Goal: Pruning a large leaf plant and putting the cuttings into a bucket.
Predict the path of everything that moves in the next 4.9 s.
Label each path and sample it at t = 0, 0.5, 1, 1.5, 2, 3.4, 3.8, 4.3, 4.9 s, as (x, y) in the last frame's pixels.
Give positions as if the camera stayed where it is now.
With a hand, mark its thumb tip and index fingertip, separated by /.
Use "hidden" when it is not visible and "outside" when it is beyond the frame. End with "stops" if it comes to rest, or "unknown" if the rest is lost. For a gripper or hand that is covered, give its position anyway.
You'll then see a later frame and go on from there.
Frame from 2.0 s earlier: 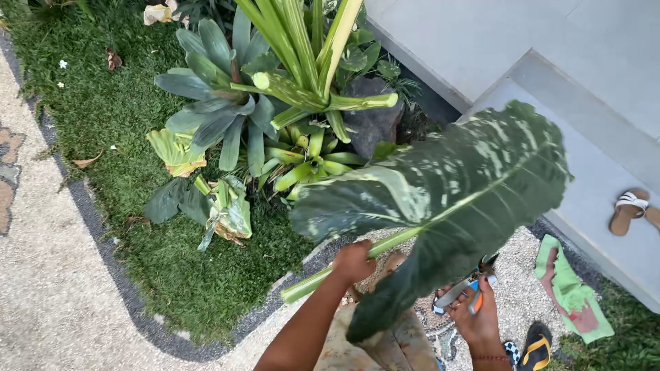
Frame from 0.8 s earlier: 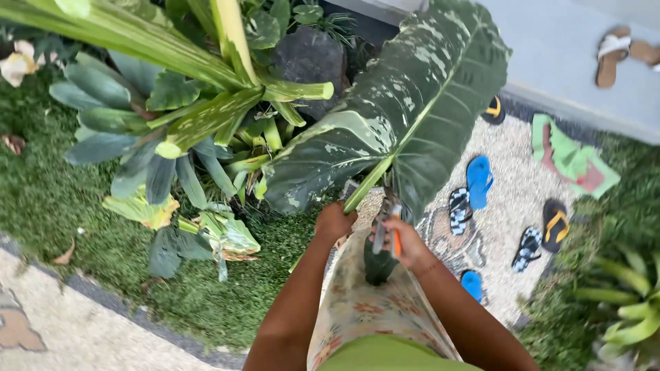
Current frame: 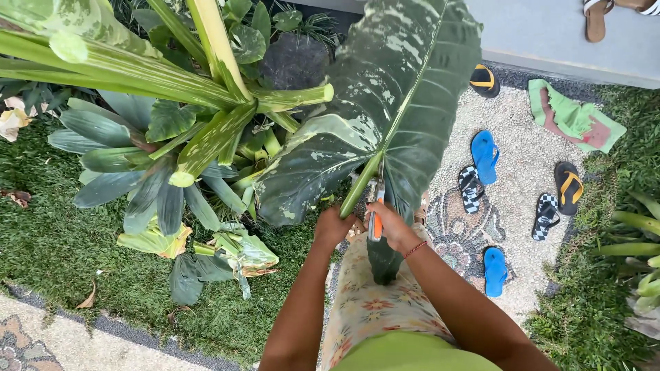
orange-handled pruning shears: (376, 206) (372, 203) (378, 202) (372, 207) (377, 193) (385, 182) (384, 194) (401, 173) (384, 168)
large variegated leaf: (387, 118) (388, 126) (375, 111) (385, 108) (390, 112) (394, 124) (389, 124) (403, 131) (380, 133)
thick green leaf stalk: (353, 198) (361, 208) (351, 200) (352, 203) (358, 211) (356, 224) (348, 231) (354, 241) (338, 249)
left hand: (353, 217)/(346, 214) (361, 221)/(356, 220) (355, 218)/(351, 220) (356, 222)/(352, 226) (363, 226)/(363, 228) (359, 240)/(355, 244) (350, 248)/(347, 250) (354, 259)/(349, 257) (341, 266)/(336, 266)
right hand: (369, 205)/(369, 208) (368, 196)/(374, 197) (373, 193)/(374, 199) (367, 199)/(370, 198) (373, 186)/(372, 184) (381, 177)/(377, 178) (382, 185)/(374, 187) (398, 163)/(391, 165) (378, 165)/(375, 169)

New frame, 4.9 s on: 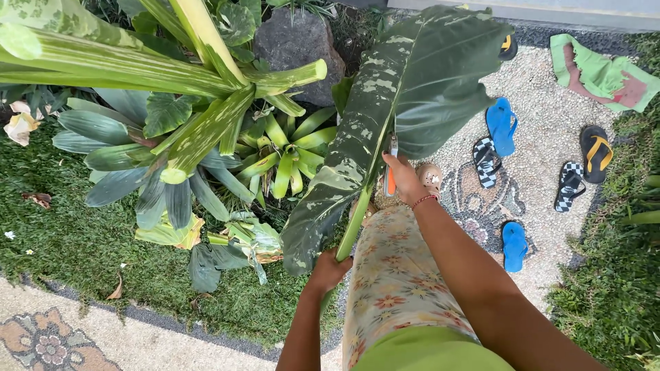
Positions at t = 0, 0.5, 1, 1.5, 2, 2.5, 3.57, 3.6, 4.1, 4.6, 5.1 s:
orange-handled pruning shears: (392, 157) (407, 150) (407, 154) (410, 153) (416, 158) (417, 152) (425, 205) (425, 205) (424, 205) (420, 196) (426, 187)
large variegated leaf: (387, 118) (393, 113) (392, 110) (387, 117) (383, 122) (357, 137) (375, 135) (375, 135) (379, 136) (382, 137) (414, 141)
thick green leaf stalk: (348, 243) (347, 246) (341, 251) (340, 255) (331, 260) (324, 256) (352, 221) (352, 221) (358, 218) (358, 206) (354, 184)
left hand: (352, 261)/(347, 260) (351, 264)/(346, 262) (343, 269)/(338, 266) (341, 272)/(337, 271) (332, 277)/(329, 274) (325, 274)/(323, 271) (352, 239)/(343, 236) (352, 239)/(343, 236) (358, 237)/(349, 235) (356, 228)/(349, 225) (351, 215)/(339, 200)
right hand: (386, 154)/(382, 158) (404, 144)/(399, 151) (404, 147)/(400, 155) (414, 142)/(396, 154) (414, 153)/(404, 158) (419, 142)/(406, 155) (423, 211)/(421, 209) (423, 211)/(422, 211) (423, 214)/(418, 194) (418, 202)/(421, 201) (419, 181)/(419, 188)

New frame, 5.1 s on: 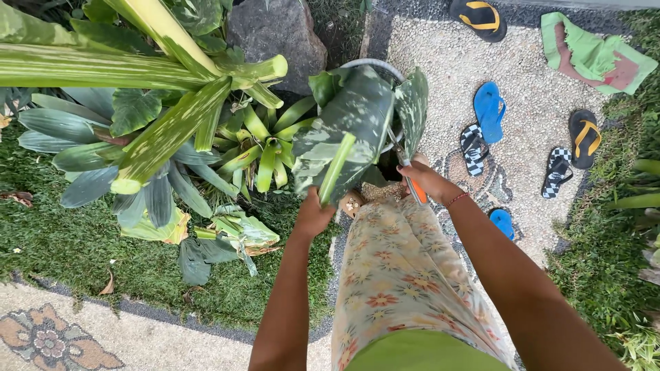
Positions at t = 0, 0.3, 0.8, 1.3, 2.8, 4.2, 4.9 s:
orange-handled pruning shears: (407, 173) (406, 198) (400, 192) (398, 179) (384, 152) (395, 155) (392, 180)
thick green leaf stalk: (334, 173) (344, 165) (360, 155) (351, 153) (340, 166) (334, 166) (349, 154)
left hand: (331, 205)/(320, 190) (334, 197)/(330, 176) (344, 184)/(344, 170) (340, 170)/(342, 160) (347, 158)/(351, 159) (336, 147)/(339, 147) (350, 160)/(354, 163)
right hand: (400, 168)/(402, 175) (397, 202)/(396, 191) (396, 199)/(391, 177) (396, 184)/(387, 175) (383, 164)/(383, 157) (393, 159)/(385, 160) (391, 184)/(390, 170)

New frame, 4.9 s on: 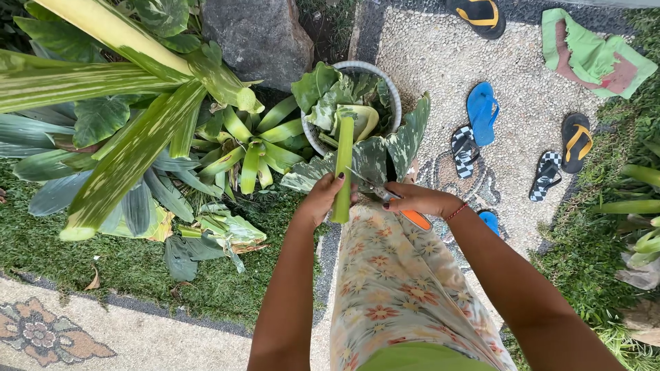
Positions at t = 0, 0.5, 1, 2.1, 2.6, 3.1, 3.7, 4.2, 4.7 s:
orange-handled pruning shears: (388, 199) (394, 195) (396, 194) (396, 199) (400, 196) (403, 178) (402, 195) (385, 185) (390, 194)
large variegated leaf: (369, 162) (369, 162) (369, 162) (369, 162) (369, 162) (369, 162) (369, 162) (369, 162) (352, 159)
thick green leaf stalk: (343, 170) (344, 168) (341, 174) (357, 154) (358, 149) (344, 165) (347, 113) stops
left hand: (344, 178)/(349, 178) (340, 178)/(347, 178) (335, 182)/(343, 176) (347, 186)/(337, 171) (345, 185)/(337, 170) (353, 180)/(339, 165) (351, 169)/(331, 148) (351, 218)/(332, 204) (363, 209)/(330, 182)
right hand: (387, 206)/(385, 186) (392, 208)/(381, 189) (399, 204)/(385, 200) (396, 214)/(389, 188) (397, 209)/(389, 199) (401, 186)/(392, 185) (398, 194)/(393, 187) (379, 182)/(378, 183) (385, 205)/(378, 181)

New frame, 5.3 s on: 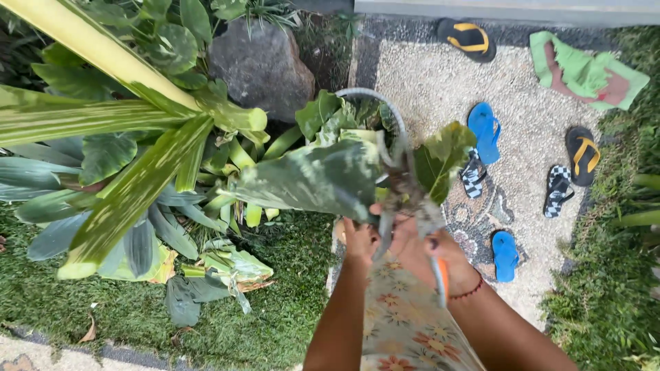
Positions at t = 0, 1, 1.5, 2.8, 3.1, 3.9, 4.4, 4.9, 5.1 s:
orange-handled pruning shears: (412, 216) (452, 196) (356, 216) (373, 142) (363, 164) (386, 191) (376, 187) (383, 177) (393, 175)
large variegated leaf: (320, 180) (286, 171) (135, 190) (319, 124) (304, 120) (245, 141) (250, 132) (232, 156) (232, 165)
left hand: (346, 214)/(370, 210) (296, 238)/(292, 237) (270, 233)/(263, 228) (349, 163)/(339, 155) (316, 147)/(337, 138) (310, 154)/(314, 148) (315, 159)/(319, 155) (307, 162)/(313, 160) (308, 168)/(314, 166)
right hand: (429, 243)/(388, 194) (459, 206)/(436, 191) (351, 226)/(335, 192) (368, 144)/(365, 145) (356, 173)/(348, 149) (386, 196)/(380, 197) (372, 192)/(364, 185) (381, 184)/(378, 183) (390, 181)/(381, 175)

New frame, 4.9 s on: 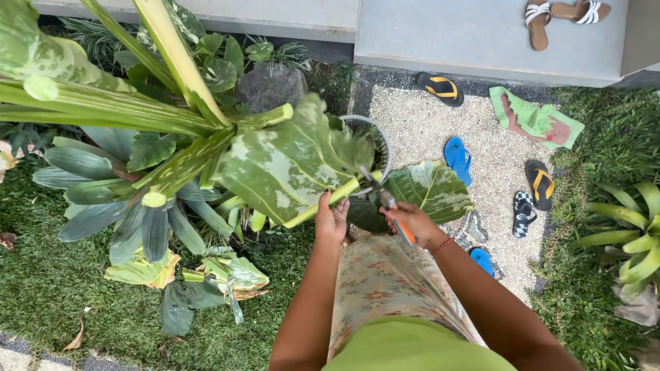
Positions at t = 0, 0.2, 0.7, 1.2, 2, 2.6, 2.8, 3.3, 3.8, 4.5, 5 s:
orange-handled pruning shears: (390, 206) (398, 204) (398, 206) (394, 184) (389, 197) (398, 156) (415, 155) (456, 159) (398, 190) (415, 244) (412, 246)
large variegated leaf: (289, 167) (285, 176) (336, 157) (362, 149) (367, 137) (345, 130) (386, 122) (437, 123) (364, 155) (356, 131) (343, 145)
left hand: (326, 191)/(330, 191) (326, 197)/(330, 197) (329, 207)/(337, 204) (332, 210)/(345, 201) (350, 209)/(363, 200) (333, 199)/(339, 185) (315, 197)/(319, 190) (298, 210)/(291, 209) (362, 195)/(358, 191) (339, 186)/(339, 158) (337, 192)/(343, 169)
right hand: (388, 211)/(385, 212) (396, 207)/(387, 205) (398, 202)/(384, 201) (407, 183)/(386, 183) (383, 167)/(350, 163) (408, 147)/(378, 150) (418, 148)/(411, 148) (455, 148)/(450, 148) (393, 186)/(387, 183) (415, 235)/(408, 238) (414, 239)/(410, 241)

